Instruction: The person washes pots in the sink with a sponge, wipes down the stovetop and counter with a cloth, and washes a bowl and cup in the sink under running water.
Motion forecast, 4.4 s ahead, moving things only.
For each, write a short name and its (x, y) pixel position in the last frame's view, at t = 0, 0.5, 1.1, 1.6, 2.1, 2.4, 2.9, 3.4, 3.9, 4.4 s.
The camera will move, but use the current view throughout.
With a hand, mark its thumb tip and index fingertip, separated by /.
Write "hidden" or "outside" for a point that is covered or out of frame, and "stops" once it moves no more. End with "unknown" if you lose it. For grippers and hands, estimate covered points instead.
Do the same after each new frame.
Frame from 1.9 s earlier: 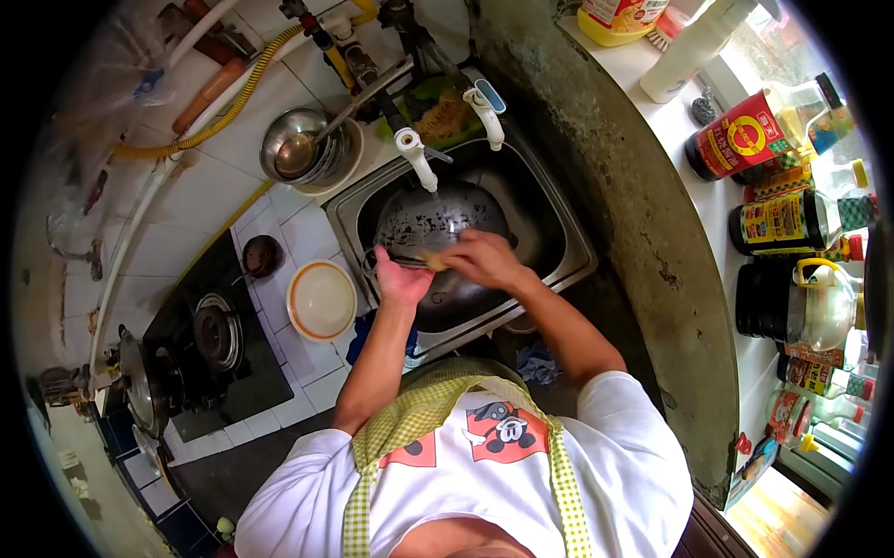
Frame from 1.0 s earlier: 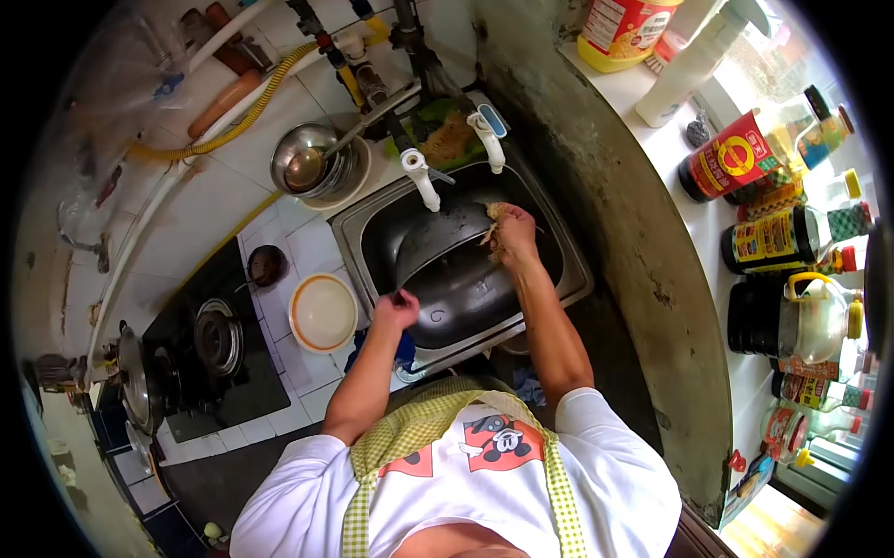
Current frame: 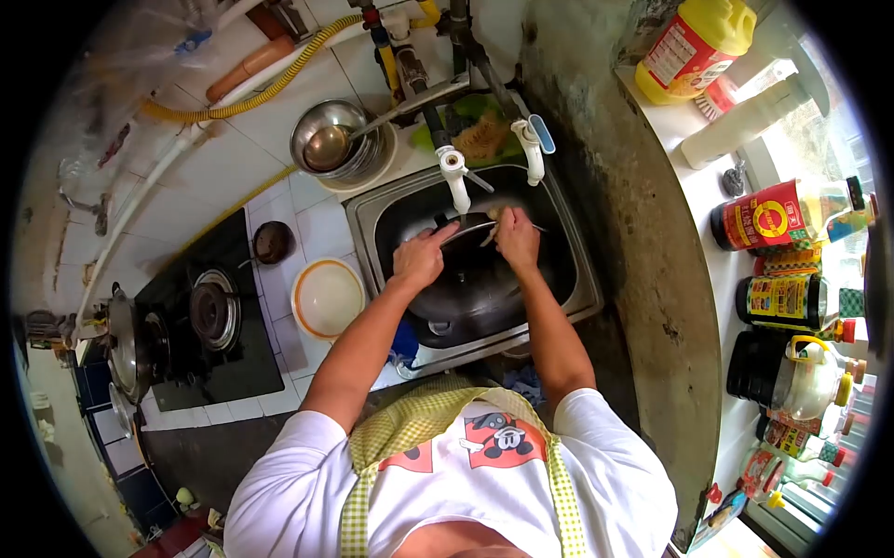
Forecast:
dark metal two-handled pot: (465, 275) (463, 249) (468, 272) (482, 267) (492, 272) stops
tan loofah sponge: (493, 223) (517, 259) (477, 204) (479, 204) (497, 264) (452, 257) (463, 304) (474, 313) (478, 312) (457, 249)
left hand: (436, 253)/(454, 224) (410, 238)/(417, 205) (435, 301)/(426, 291) (415, 248)/(407, 241) (422, 266)/(419, 270) (413, 264)/(406, 254) (416, 272)/(410, 260) stops
right hand: (507, 212)/(505, 217) (523, 239)/(518, 242) (487, 177)/(490, 164) (480, 175)/(479, 169) (508, 285)/(505, 278) (464, 273)/(457, 259) (470, 312)/(466, 313) (490, 317)/(488, 318) (489, 313)/(482, 316) (454, 259)/(452, 248)

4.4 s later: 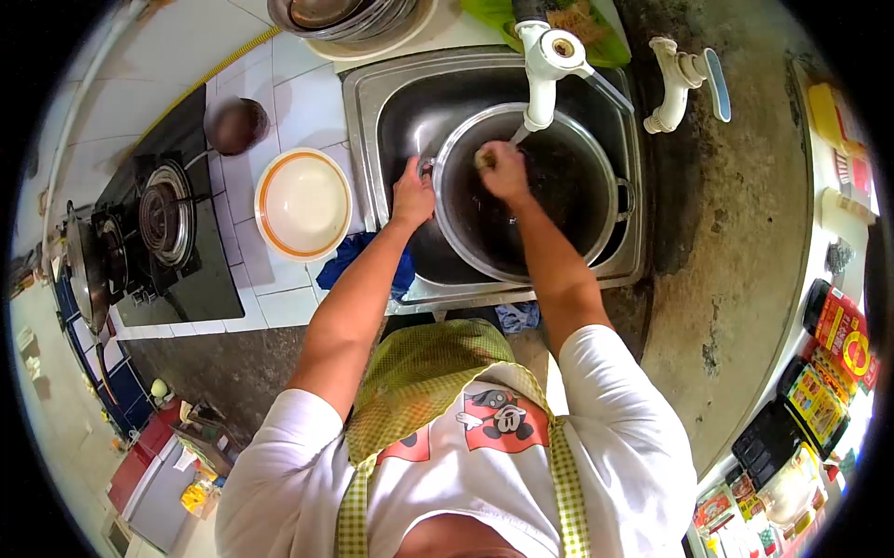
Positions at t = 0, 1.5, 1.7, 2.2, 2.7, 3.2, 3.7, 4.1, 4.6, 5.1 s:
dark metal two-handled pot: (525, 194) (525, 193) (526, 195) (525, 192) (525, 193) (523, 190) (519, 191) (529, 188) (465, 199) (470, 204)
tan loofah sponge: (483, 159) (477, 159) (535, 175) (443, 187) (548, 149) (440, 177) (608, 188) (612, 190) (530, 162) (461, 278)
left hand: (428, 176)/(424, 160) (430, 178)/(424, 164) (430, 175)/(423, 162) (421, 155)/(430, 156) (440, 164)/(442, 155) (423, 155)/(434, 149) (433, 161)/(439, 152) (424, 161)/(438, 156) (398, 224)/(380, 195) (381, 236)/(369, 206)
right hand: (476, 170)/(477, 156) (484, 169)/(479, 152) (547, 193)/(550, 184) (442, 204)/(440, 192) (553, 153)/(553, 138) (442, 179)/(450, 177) (611, 188)/(616, 186) (624, 169)/(629, 176) (531, 157)/(534, 163) (472, 293)/(465, 279)

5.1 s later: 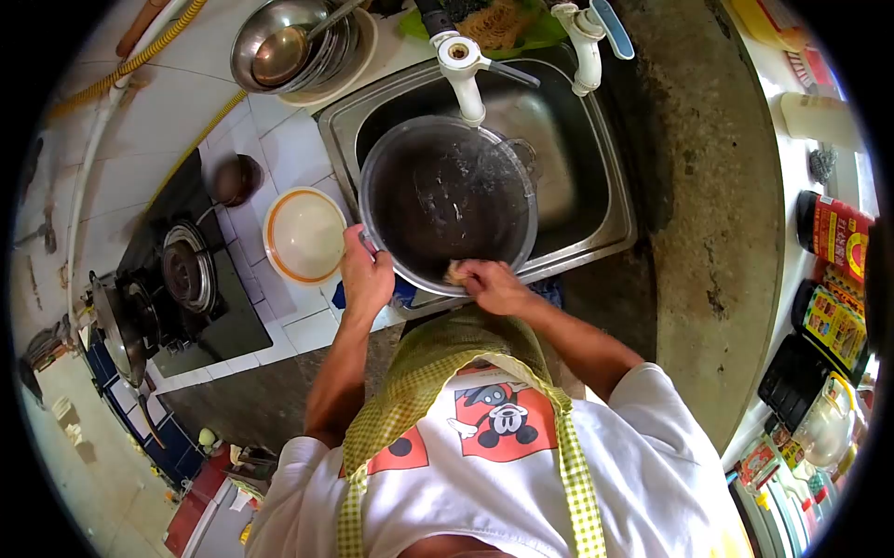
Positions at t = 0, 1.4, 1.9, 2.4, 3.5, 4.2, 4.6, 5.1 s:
tan loofah sponge: (455, 273) (491, 192) (466, 263) (444, 220) (500, 238) (506, 226) (490, 261) (512, 233)
left hand: (375, 250)/(360, 226) (375, 242)/(359, 218) (382, 238)/(357, 209) (398, 250)/(359, 210) (382, 220)/(358, 175) (380, 210)/(355, 168) (375, 213)/(354, 171) (382, 205)/(363, 164)
right hand: (467, 285)/(459, 274) (493, 206)/(498, 202) (474, 273)/(468, 270) (459, 239)/(447, 231) (508, 245)/(507, 244) (511, 238)/(514, 238) (494, 270)/(485, 268) (515, 246)/(520, 241)

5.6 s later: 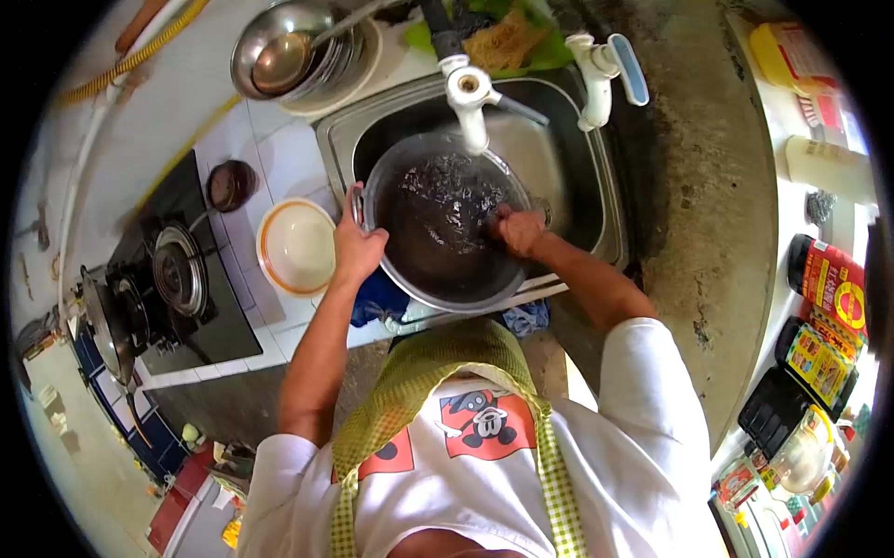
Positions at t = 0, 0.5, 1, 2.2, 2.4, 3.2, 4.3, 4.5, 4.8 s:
dark metal two-handled pot: (448, 220) (452, 222) (450, 218) (444, 212) (439, 202) (449, 206) (464, 213) (459, 208) (455, 206)
tan loofah sponge: (496, 219) (489, 227) (448, 193) (532, 173) (509, 145) (475, 229) hidden hidden (461, 245)
left hand: (378, 230)/(357, 185) (384, 226)/(360, 182) (381, 225)/(358, 179) (366, 249)/(352, 225) (388, 268)/(364, 247) (406, 255)/(393, 229) (412, 242)/(380, 204) (400, 258)/(379, 209) (406, 263)/(379, 211)
right hand: (509, 239)/(503, 234) (488, 245)/(483, 236) (446, 210)/(442, 201) (537, 164)/(540, 154) (512, 134)/(513, 127) (475, 255)/(479, 252) (401, 246)/(401, 238) (456, 170)/(456, 161) (451, 238)/(460, 219)

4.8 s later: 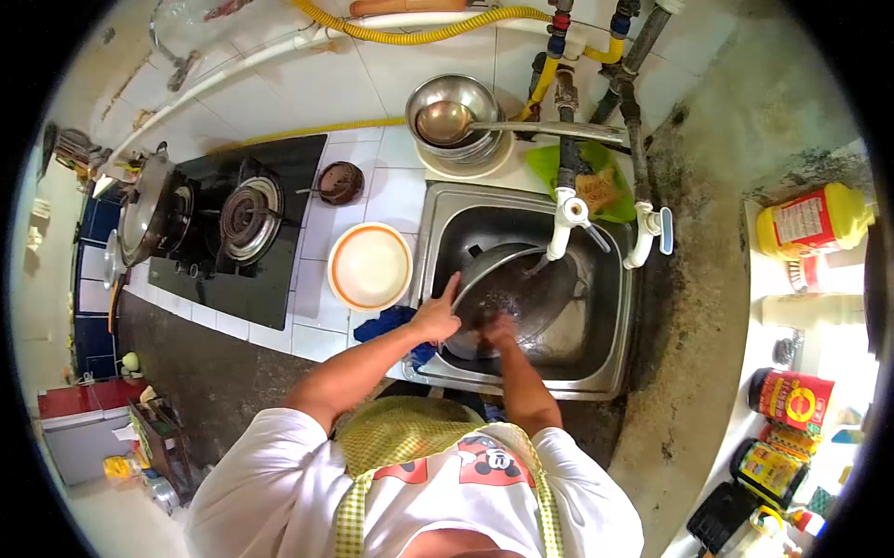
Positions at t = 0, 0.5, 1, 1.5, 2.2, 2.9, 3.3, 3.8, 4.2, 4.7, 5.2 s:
tan loofah sponge: (487, 336) (518, 309) (522, 328) stops
blue cloth: (393, 331) (397, 335) (453, 355) (536, 271) (552, 274) (552, 292) (551, 285) (554, 281) (555, 298) (564, 279) (547, 297)
left hand: (455, 320)/(453, 273) (422, 345)/(423, 318) (459, 340)/(448, 334) (544, 250)/(559, 270) (557, 277)/(554, 271) (554, 279)/(557, 287) (537, 262)/(549, 274) (538, 262)/(548, 264) (563, 276)/(543, 268) (558, 314)/(559, 272) (552, 327)/(537, 319)
right hand: (483, 327)/(496, 316) (530, 301)/(529, 290) (535, 311)/(528, 307) (531, 263)/(532, 255) (576, 252)/(550, 249) (564, 269)/(563, 274) (555, 253)/(566, 247) (559, 268)/(559, 263) (571, 266)/(555, 252) (571, 262)/(570, 254) (574, 270)/(584, 232)

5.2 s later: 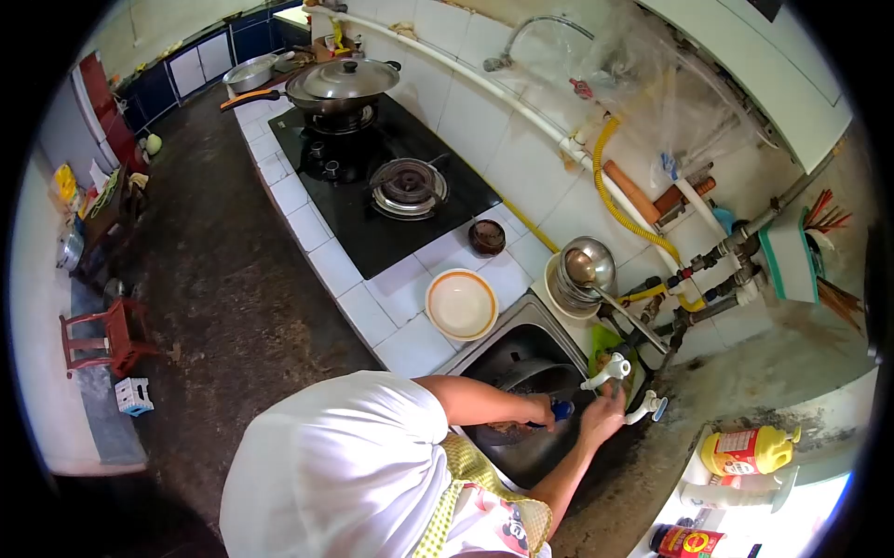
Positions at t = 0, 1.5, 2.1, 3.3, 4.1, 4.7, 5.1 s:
blue cloth: (559, 412) (596, 444) (562, 449) (380, 234) (397, 228) (460, 187) (451, 157)
black burner grate: (408, 186) (408, 186) (408, 186) (408, 186) (411, 185) (341, 121) (290, 110)
left hand: (554, 429)/(544, 420) (590, 462)/(596, 441) (563, 457)/(560, 443) (322, 188)/(324, 190) (393, 162)/(383, 166) (309, 105)/(296, 113) (260, 102)/(250, 112)
right hand: (605, 398)/(622, 382) (625, 437)/(617, 436) (577, 452)/(572, 443) (351, 231)/(376, 220) (394, 231)/(416, 219) (450, 180)/(472, 177) (452, 148)/(462, 143)

